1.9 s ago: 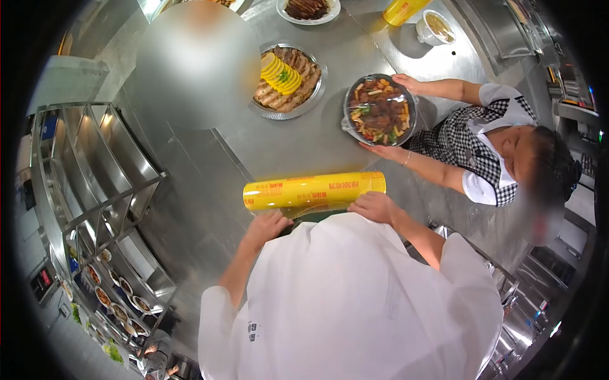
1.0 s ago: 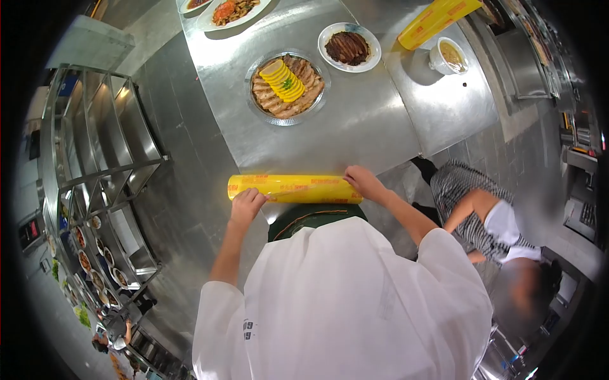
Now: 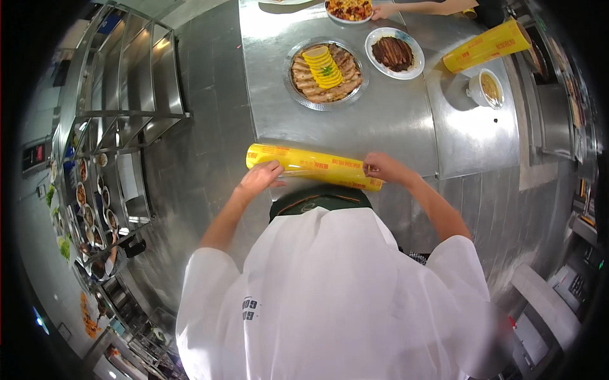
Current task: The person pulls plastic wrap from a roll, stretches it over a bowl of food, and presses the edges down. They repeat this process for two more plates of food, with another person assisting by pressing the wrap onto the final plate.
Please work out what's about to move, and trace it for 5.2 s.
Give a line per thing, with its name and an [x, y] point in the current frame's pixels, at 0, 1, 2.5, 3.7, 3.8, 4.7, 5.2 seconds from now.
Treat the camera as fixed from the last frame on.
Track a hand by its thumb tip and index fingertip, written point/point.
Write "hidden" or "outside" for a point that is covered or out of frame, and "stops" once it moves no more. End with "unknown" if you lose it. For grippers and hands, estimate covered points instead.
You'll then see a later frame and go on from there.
yellow roll of plastic wrap: [315, 165] [323, 183] [310, 172] [310, 175] [310, 175] [308, 154] [303, 122]
left hand: [284, 181]/[277, 174] [274, 188]/[266, 188] [264, 167]/[257, 168] [266, 166]/[258, 169] [266, 166]/[258, 169] [263, 161]/[257, 164] [274, 93]/[272, 95]
right hand: [369, 176]/[367, 170] [366, 209]/[363, 204] [369, 172]/[367, 168] [368, 174]/[366, 174] [369, 173]/[367, 173] [363, 164]/[365, 159] [346, 97]/[347, 101]

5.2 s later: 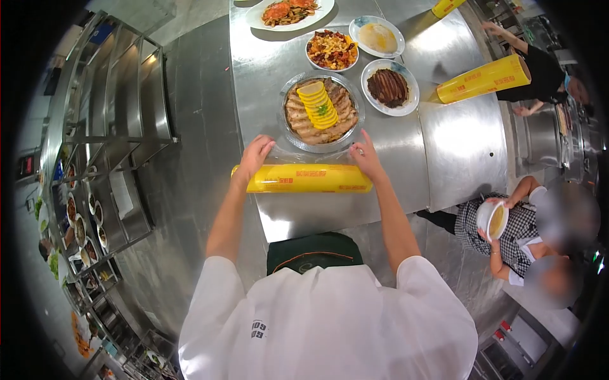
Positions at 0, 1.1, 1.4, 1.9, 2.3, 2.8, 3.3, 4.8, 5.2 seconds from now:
yellow roll of plastic wrap: [304, 178] [310, 186] [309, 186] [311, 188] [312, 193] [313, 190] [308, 181] [312, 172] [312, 172]
clear sheet of plastic wrap: [309, 157] [317, 158] [314, 158] [316, 160] [316, 158] [311, 177] [316, 194] [327, 62] [320, 94]
left hand: [273, 143]/[270, 144] [283, 143]/[289, 147] [279, 140]/[286, 141] [280, 143]/[282, 149] [282, 142]/[281, 150] [261, 170]/[258, 175] [248, 209]/[239, 209] outside [281, 47]/[278, 46]
right hand: [350, 150]/[350, 153] [353, 154]/[353, 156] [351, 153]/[351, 156] [353, 155]/[351, 158] [355, 152]/[353, 156] [364, 182]/[365, 181] [392, 204]/[393, 203] [420, 6]/[416, 11] [370, 54]/[369, 52]

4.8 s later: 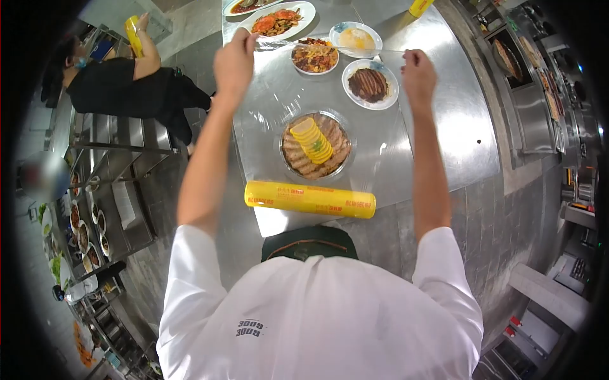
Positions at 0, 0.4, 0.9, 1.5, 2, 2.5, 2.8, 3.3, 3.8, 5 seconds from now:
yellow roll of plastic wrap: [310, 199] [310, 199] [310, 199] [310, 199] [308, 200] [304, 199] [298, 206] [299, 202] [308, 206] [303, 209]
glass platter of meat with yellow slices: [316, 145] [316, 145] [316, 145] [315, 148] [328, 149] stops
clear sheet of plastic wrap: [322, 114] [316, 127] [313, 135] [315, 145] [311, 139] [309, 142] [314, 145] [294, 143] [314, 145] [325, 149]
left hand: [256, 34]/[248, 42] [280, 80]/[278, 79] [264, 110]/[274, 101] [276, 121]/[285, 121] [250, 178]/[240, 178] [251, 178]/[250, 178] [247, 194]/[246, 194] [244, 180]/[241, 176] [278, 187]/[276, 187] [290, 199]/[285, 191]
right hand: [408, 52]/[404, 57] [362, 88]/[362, 85] [360, 129]/[352, 118] [360, 136]/[355, 144] [267, 164]/[268, 160] [252, 178]/[256, 177] [252, 165]/[258, 162] [244, 126]/[251, 127] [273, 182]/[280, 181] [276, 173]/[280, 170]

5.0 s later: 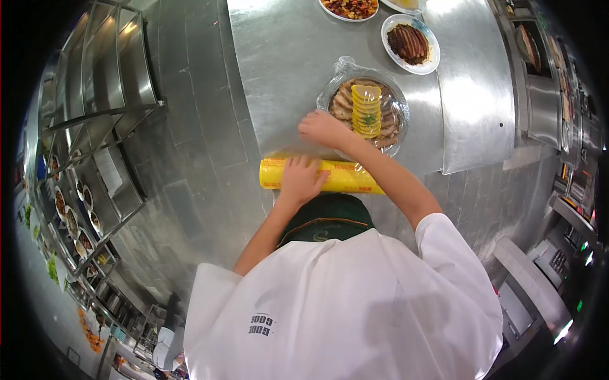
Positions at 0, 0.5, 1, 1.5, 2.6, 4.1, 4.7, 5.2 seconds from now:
yellow roll of plastic wrap: [329, 177] [333, 178] [335, 185] [337, 184] [352, 193] [367, 283] stops
glass platter of meat with yellow slices: [365, 114] [365, 114] [365, 114] [365, 114] [365, 114] [365, 114] [365, 114] [359, 158]
clear sheet of plastic wrap: [364, 114] [367, 114] [366, 113] [369, 115] [365, 115] [375, 176] [383, 171] [383, 177]
left hand: [323, 171]/[316, 161] [349, 175]/[346, 167] [341, 191]/[342, 186] [348, 175]/[338, 163] [362, 207]/[368, 177] [335, 192]/[335, 194] [330, 197]/[331, 198] [329, 208]/[332, 210]
right hand: [302, 136]/[307, 132] [333, 139]/[336, 136] [341, 163]/[344, 159] [379, 145]/[382, 140] [384, 165]/[387, 164] [376, 227]/[378, 227] [388, 233]/[392, 231] [402, 225]/[404, 222]

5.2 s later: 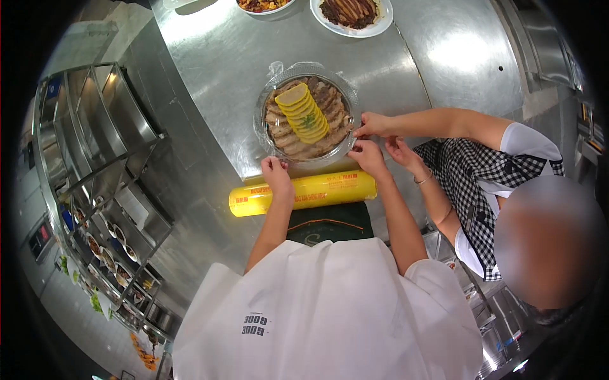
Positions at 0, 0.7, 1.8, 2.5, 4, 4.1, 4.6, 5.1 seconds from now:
glass platter of meat with yellow slices: [307, 117] [315, 91] [317, 92] [316, 90] [320, 97] [320, 98] [321, 83] [319, 71]
clear sheet of plastic wrap: [307, 117] [314, 94] [313, 94] [313, 94] [315, 99] [315, 100] [316, 85] [314, 73]
left hand: [272, 156]/[275, 157] [280, 137]/[281, 137] [283, 143]/[285, 143] [302, 143]/[304, 146] [307, 151]/[308, 153] [306, 151]/[307, 153] [305, 139]/[306, 138] [293, 125]/[294, 126]
right hand: [347, 153]/[351, 150] [339, 143]/[339, 144] [330, 144]/[329, 142] [319, 146]/[323, 146] [338, 148]/[339, 149] [339, 148]/[339, 149] [330, 139]/[333, 135] [322, 119]/[322, 119]

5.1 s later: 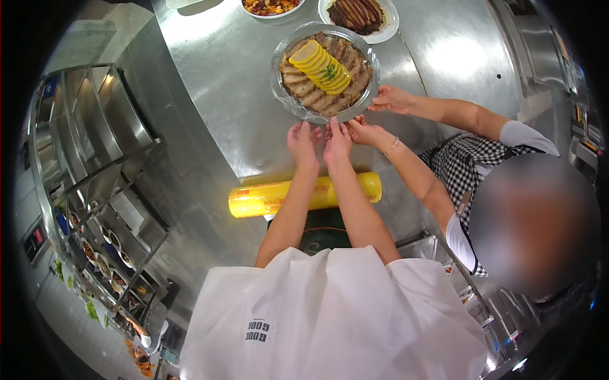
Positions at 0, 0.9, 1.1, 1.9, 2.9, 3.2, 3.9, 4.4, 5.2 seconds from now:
glass platter of meat with yellow slices: [325, 74] [334, 83] [333, 82] [334, 85] [333, 84] [333, 86] [332, 85] stops
clear sheet of plastic wrap: [325, 74] [334, 83] [333, 82] [334, 85] [333, 84] [333, 86] [332, 85] stops
left hand: [306, 123]/[305, 124] [306, 119]/[300, 117] [319, 129]/[316, 121] [326, 138]/[327, 132] [325, 140]/[328, 136] [321, 141]/[327, 135] [322, 143]/[325, 138] [323, 141]/[326, 136] [327, 133]/[328, 134]
right hand: [332, 118]/[332, 119] [340, 132]/[340, 135] [333, 132]/[342, 125] [339, 132]/[340, 131] [341, 135]/[342, 127] [334, 138]/[335, 133] [337, 143]/[336, 137] [336, 128]/[334, 130] [337, 132]/[333, 134]

